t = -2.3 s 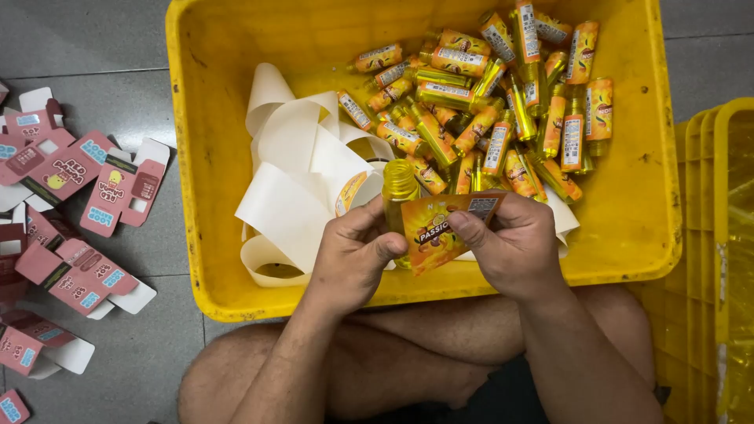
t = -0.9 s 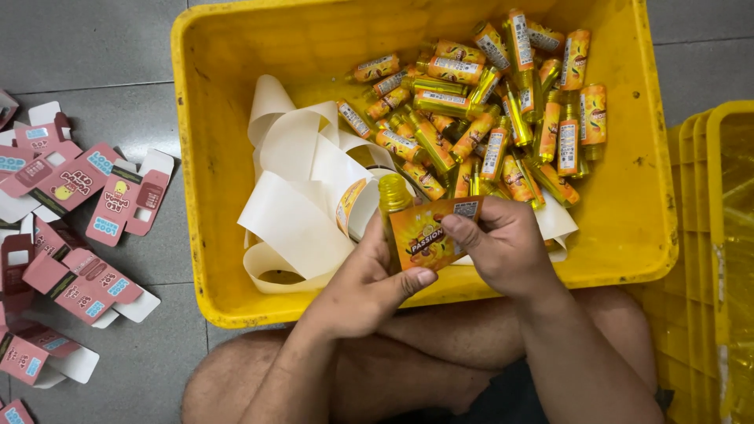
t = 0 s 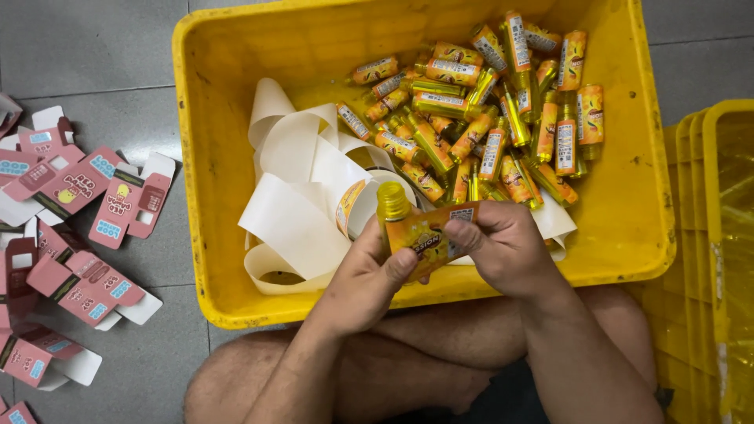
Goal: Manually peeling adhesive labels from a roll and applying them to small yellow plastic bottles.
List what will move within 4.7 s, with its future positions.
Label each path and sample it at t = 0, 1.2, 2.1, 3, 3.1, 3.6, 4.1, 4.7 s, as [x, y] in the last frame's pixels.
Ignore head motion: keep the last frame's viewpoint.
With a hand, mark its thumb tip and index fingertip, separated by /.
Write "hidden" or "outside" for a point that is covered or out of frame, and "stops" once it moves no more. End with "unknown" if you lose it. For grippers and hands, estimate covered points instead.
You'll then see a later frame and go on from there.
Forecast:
small yellow plastic bottle: [401, 226] [415, 238] [396, 240] [488, 131] [508, 131] stops
orange Passion label: [430, 238] [427, 243] [408, 245] [488, 134] [509, 133] stops
label roll with long white backing strip: [325, 198] [325, 198] [325, 198] [328, 202] [328, 199] [306, 209] [373, 235] [416, 274]
left hand: [409, 254]/[425, 220] [417, 273]/[415, 222] [415, 254]/[424, 231] [397, 240]/[370, 207] [405, 238]/[369, 204] [370, 222]/[389, 213] [440, 314]/[434, 237] [316, 227]/[297, 213]
right hand: [453, 226]/[440, 240] [440, 223]/[432, 235] [401, 278]/[402, 230] [445, 184]/[480, 155] [422, 208]/[442, 174] [415, 219]/[406, 176] [525, 265]/[471, 194] [594, 351]/[608, 274]

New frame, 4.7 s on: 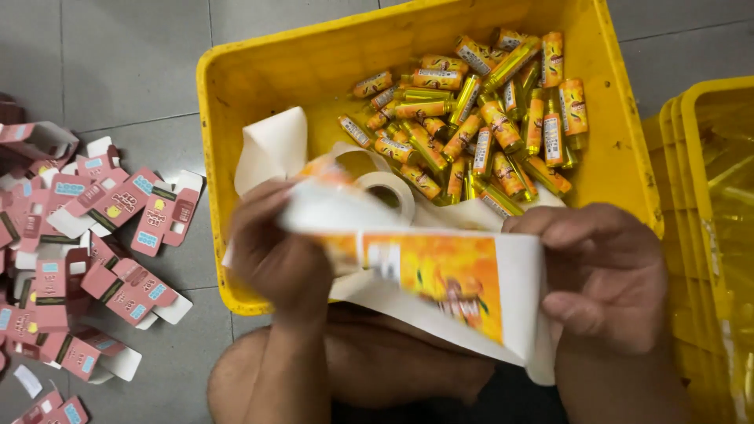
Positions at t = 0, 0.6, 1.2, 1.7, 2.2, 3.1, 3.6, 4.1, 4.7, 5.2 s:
label roll with long white backing strip: [395, 253] [426, 230] [486, 234] [374, 181] [366, 207] [329, 280] [275, 150] [394, 149] [404, 199] [346, 148]
left hand: [308, 217]/[287, 202] [338, 234]/[290, 195] [441, 385]/[445, 328] unknown
right hand: [552, 313]/[559, 241] [594, 224]/[603, 194] outside outside [573, 78]/[585, 43] [198, 327]/[196, 293] [444, 174]/[398, 181] [696, 18]/[653, 32] outside unknown

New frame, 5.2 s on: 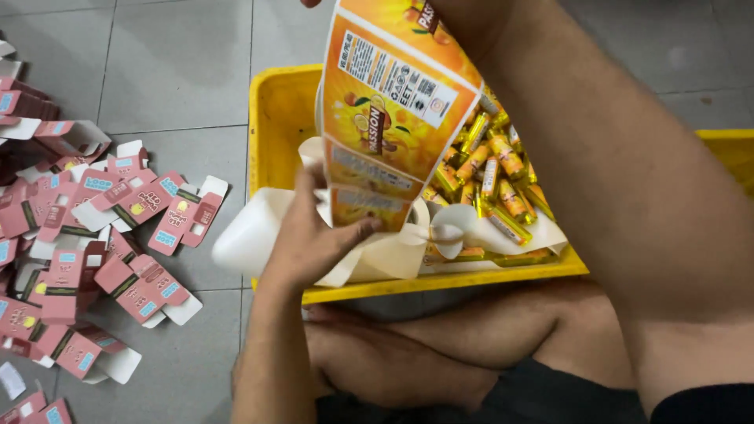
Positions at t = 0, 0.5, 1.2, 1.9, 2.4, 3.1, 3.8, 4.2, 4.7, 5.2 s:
label roll with long white backing strip: [371, 177] [364, 199] [342, 203] [343, 210] [346, 199] stops
orange Passion label: hidden [333, 207] [374, 199] [520, 157] [532, 269] outside outside [714, 354] [532, 205] [472, 202]
small yellow plastic bottle: hidden hidden hidden hidden hidden hidden hidden [532, 242] [384, 202] [405, 205]
orange Passion label: hidden [345, 159] [377, 170] [348, 169] stops
left hand: [374, 227]/[337, 171] [340, 218]/[321, 198] [380, 240]/[372, 177] [293, 240]/[270, 184] [528, 322]/[503, 247] outside [743, 363]/outside [532, 278]/[539, 240] [391, 226]/[372, 182] [401, 212]/[402, 193]

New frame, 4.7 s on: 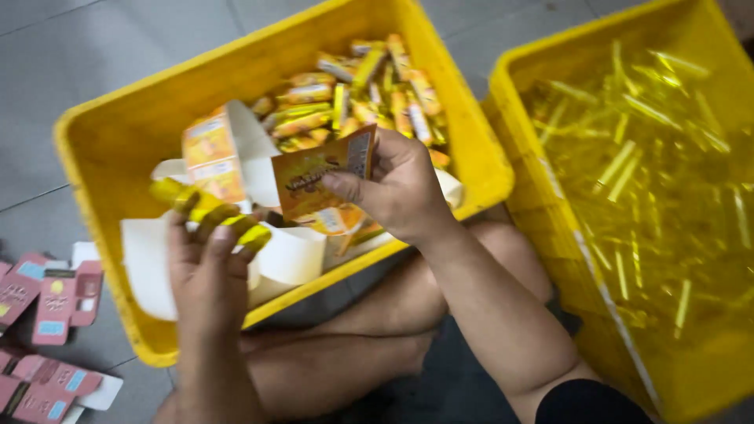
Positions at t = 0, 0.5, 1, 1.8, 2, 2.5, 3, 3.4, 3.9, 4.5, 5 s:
orange Passion label: [323, 173] [322, 180] [312, 195] [317, 202] [316, 201] [312, 202] [320, 203] [317, 204] [312, 204] stops
small yellow plastic bottle: [212, 213] [262, 205] [257, 197] [270, 194] stops
left hand: [226, 235]/[194, 197] [259, 213]/[257, 194] [248, 200]/[250, 179] [261, 207]/[254, 180] stops
right hand: [332, 185]/[339, 165] [324, 181]/[336, 176] [312, 192]/[319, 183] [316, 196]/[321, 189] [317, 194]/[321, 188] [312, 194]/[315, 188] [321, 195]/[324, 190] [319, 196]/[321, 189] [314, 196]/[315, 187] stops

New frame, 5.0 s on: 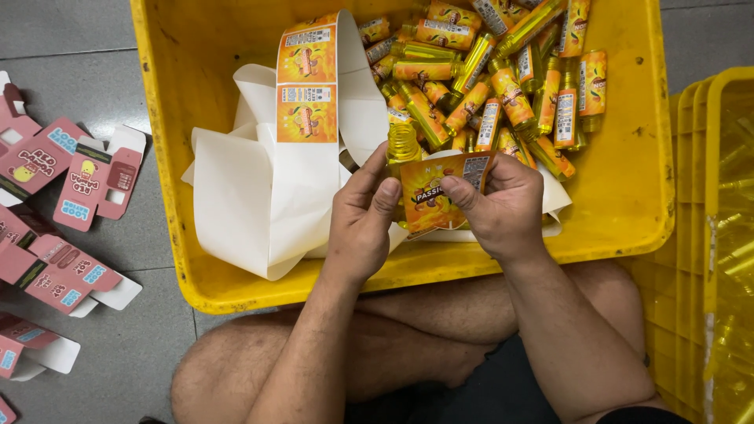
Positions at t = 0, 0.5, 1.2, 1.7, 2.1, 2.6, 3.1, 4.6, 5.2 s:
orange Passion label: [442, 192] [442, 194] [444, 191] [439, 199] [431, 205] [432, 207] [448, 202] [441, 203] [433, 200]
small yellow plastic bottle: [404, 168] [408, 172] [408, 177] [407, 190] [402, 195] [408, 199] [426, 194] [434, 194] [425, 195]
left hand: [390, 180]/[391, 136] [395, 190]/[398, 149] [447, 237]/[422, 149] [399, 184]/[432, 155] [382, 204]/[421, 199] [370, 199]/[425, 188] [436, 221]/[447, 174] [432, 222]/[435, 174] [426, 220]/[434, 177]
right hand: [449, 185]/[453, 173] [450, 184]/[453, 174] [473, 155]/[473, 201] [463, 164]/[470, 211] [460, 168]/[459, 210] [462, 167]/[458, 210] [477, 160]/[471, 202] [459, 165]/[446, 197] [435, 179]/[436, 185]

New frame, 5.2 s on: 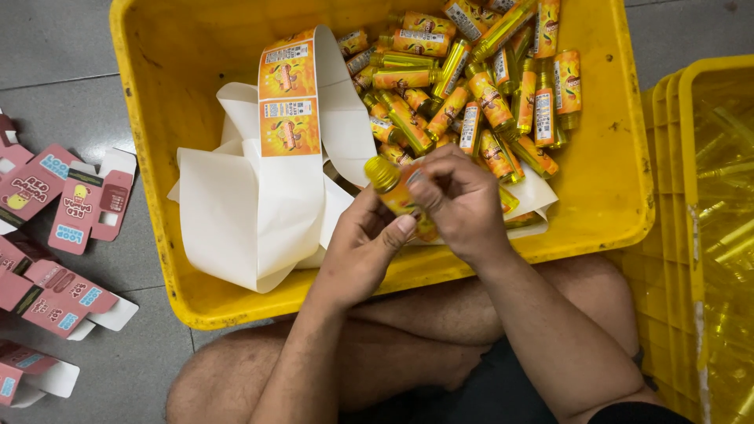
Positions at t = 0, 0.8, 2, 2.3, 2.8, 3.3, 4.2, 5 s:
label roll with long white backing strip: [286, 179] [286, 179] [286, 179] [286, 179] [296, 172] [302, 180] [305, 199] [318, 200]
orange Passion label: [411, 203] [385, 213] [378, 190] [462, 94] [439, 98] stops
small yellow plastic bottle: [403, 198] [373, 205] [367, 190] [460, 88] [439, 96] stops
orange Passion label: [290, 127] [290, 127] [290, 127] [290, 127] [297, 122] [270, 128] [383, 193] [462, 139]
left hand: [405, 223]/[411, 181] [356, 189]/[369, 175] [401, 207]/[350, 143] [388, 229]/[384, 157] [361, 210]/[366, 163] [280, 201]/[211, 130] [367, 234]/[345, 175] [278, 245]/[263, 171]
right hand: [411, 183]/[414, 189] [395, 197]/[390, 173] [420, 183]/[416, 175] [469, 141]/[506, 101] [467, 200]/[457, 205] [407, 218]/[390, 176] [370, 234]/[375, 203] [508, 127]/[495, 144]

